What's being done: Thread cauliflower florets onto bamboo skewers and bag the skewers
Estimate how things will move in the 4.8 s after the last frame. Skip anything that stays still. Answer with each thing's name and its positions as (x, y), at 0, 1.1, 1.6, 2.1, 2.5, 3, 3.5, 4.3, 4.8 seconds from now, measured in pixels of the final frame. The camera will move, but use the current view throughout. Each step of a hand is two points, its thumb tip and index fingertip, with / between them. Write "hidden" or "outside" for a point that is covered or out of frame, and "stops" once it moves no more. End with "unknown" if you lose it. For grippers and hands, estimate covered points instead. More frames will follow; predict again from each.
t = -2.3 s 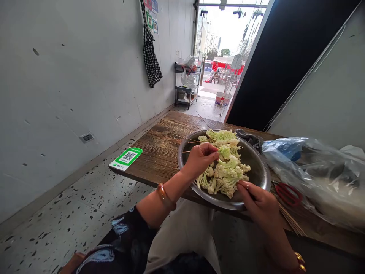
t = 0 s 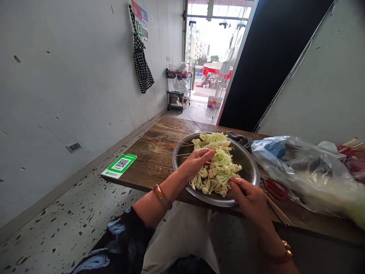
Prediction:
bamboo skewer with cauliflower: (224, 167) (218, 160) (219, 159) (224, 150) (227, 146) (237, 147) (237, 149) (233, 151) (230, 151)
left hand: (216, 151)/(216, 158) (212, 149)/(209, 158) (216, 150)/(213, 158) (220, 154)/(220, 144) (230, 154)/(225, 142) (239, 156)/(233, 149) (245, 158)/(239, 150) (243, 165)/(234, 151) (232, 140)/(225, 141)
right hand: (231, 182)/(226, 182) (223, 181)/(218, 180) (224, 179)/(219, 183) (231, 173)/(223, 176) (230, 172)/(220, 172) (240, 172)/(229, 173) (241, 172)/(231, 172) (238, 174)/(229, 178) (233, 176)/(224, 180)

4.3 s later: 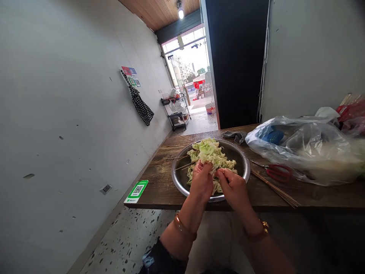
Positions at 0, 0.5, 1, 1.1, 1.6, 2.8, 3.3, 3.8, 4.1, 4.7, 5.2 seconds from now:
bamboo skewer with cauliflower: (209, 154) (206, 154) (210, 158) (211, 158) (215, 157) (229, 151) stops
pile of loose cauliflower florets: (210, 185) (210, 185) (210, 185) (210, 185) (210, 185) (216, 184) (214, 186) (219, 188) (215, 186) (209, 184) (209, 184)
left hand: (215, 163)/(210, 153) (201, 146)/(200, 148) (205, 150)/(205, 155) (206, 151)/(205, 156) (199, 152)/(203, 153) (202, 183)/(208, 179) (209, 175)/(214, 172) (229, 179)/(234, 176) (222, 176)/(227, 175) (213, 169)/(213, 159) (216, 167)/(218, 161)
right hand: (218, 171)/(214, 177) (215, 174)/(212, 180) (216, 174)/(215, 182) (217, 174)/(215, 182) (222, 170)/(219, 174) (233, 166)/(229, 170) stops

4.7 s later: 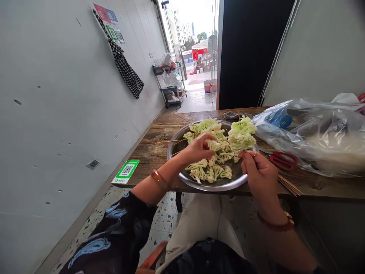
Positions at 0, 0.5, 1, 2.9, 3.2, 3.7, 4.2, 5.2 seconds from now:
bamboo skewer with cauliflower: (242, 135) (241, 134) (241, 135) (254, 135) (253, 135) (251, 134) (250, 134) (238, 136)
pile of loose cauliflower florets: (210, 170) (210, 170) (211, 164) (206, 162) (206, 161) (210, 171) stops
left hand: (218, 155)/(217, 143) (219, 152)/(222, 145) (230, 174)/(231, 178) (219, 178)/(224, 182) (220, 179)/(222, 183) (231, 163)/(232, 163) unknown
right hand: (246, 155)/(238, 158) (245, 155)/(238, 158) (245, 155)/(239, 160) (255, 152)/(249, 158) (254, 152)/(249, 158) (252, 151)/(247, 157) (252, 151)/(245, 156) (243, 155)/(238, 159)

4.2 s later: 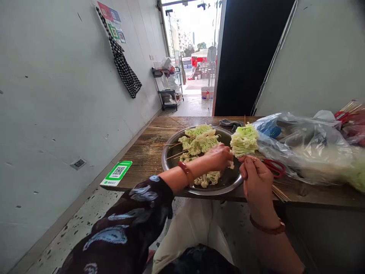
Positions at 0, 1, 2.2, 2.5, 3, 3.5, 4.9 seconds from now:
bamboo skewer with cauliflower: (245, 142) (233, 143) (232, 144) (233, 144) (213, 157) (207, 161) (207, 164)
cauliflower floret: hidden hidden hidden (207, 161) (196, 142) stops
pile of loose cauliflower florets: (206, 176) (206, 176) (202, 168) (201, 176) stops
right hand: (245, 158)/(239, 162) (237, 161)/(232, 164) (237, 161)/(231, 164) (238, 161)/(231, 164) (222, 172)/(220, 179) (216, 176)/(217, 184) (217, 178)/(217, 186)

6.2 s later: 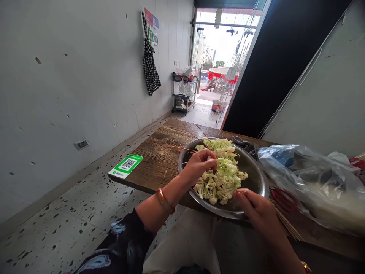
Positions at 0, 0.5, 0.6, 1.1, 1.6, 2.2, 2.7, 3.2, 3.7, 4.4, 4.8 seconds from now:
bamboo skewer with cauliflower: (228, 174) (228, 175) (228, 176) (231, 171) (256, 155) (265, 157) (268, 164) (226, 146) stops
cauliflower floret: (226, 155) (225, 156) (226, 157) (228, 158) (262, 144) (282, 147) (292, 157) hidden hidden hidden hidden
left hand: (219, 160)/(216, 161) (221, 161)/(218, 165) (222, 162)/(218, 167) (218, 152)/(219, 156) (229, 166)/(226, 166) (243, 192)/(239, 193) (235, 185)/(231, 193) (198, 152)/(194, 158) (205, 142)/(199, 146) (203, 146)/(203, 146) (210, 154)/(212, 151)
right hand: (238, 194)/(233, 197) (238, 194)/(233, 200) (238, 194)/(234, 201) (243, 188)/(238, 195) (259, 174)/(250, 174) (256, 173)/(247, 172) (254, 175)/(243, 174) (251, 193)/(241, 186) (247, 194)/(238, 189) (246, 196)/(237, 189) (283, 206)/(275, 197)

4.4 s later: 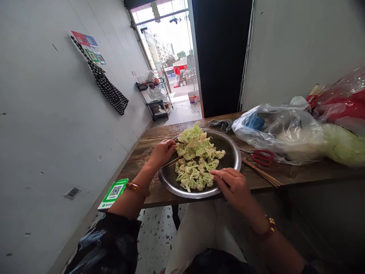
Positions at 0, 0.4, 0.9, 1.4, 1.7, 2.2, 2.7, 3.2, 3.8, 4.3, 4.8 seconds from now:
pile of loose cauliflower florets: (196, 174) (196, 174) (196, 174) (200, 173) (201, 173) (203, 174) (206, 175) stops
left hand: (175, 147)/(177, 147) (180, 152)/(182, 148) (185, 166)/(188, 166) unknown
right hand: (217, 177)/(209, 173) (249, 170)/(243, 165) (248, 168)/(247, 164) (242, 172)/(241, 165) (242, 172)/(240, 167) (241, 173)/(238, 169) (240, 174)/(238, 169) (239, 173)/(237, 169) stops

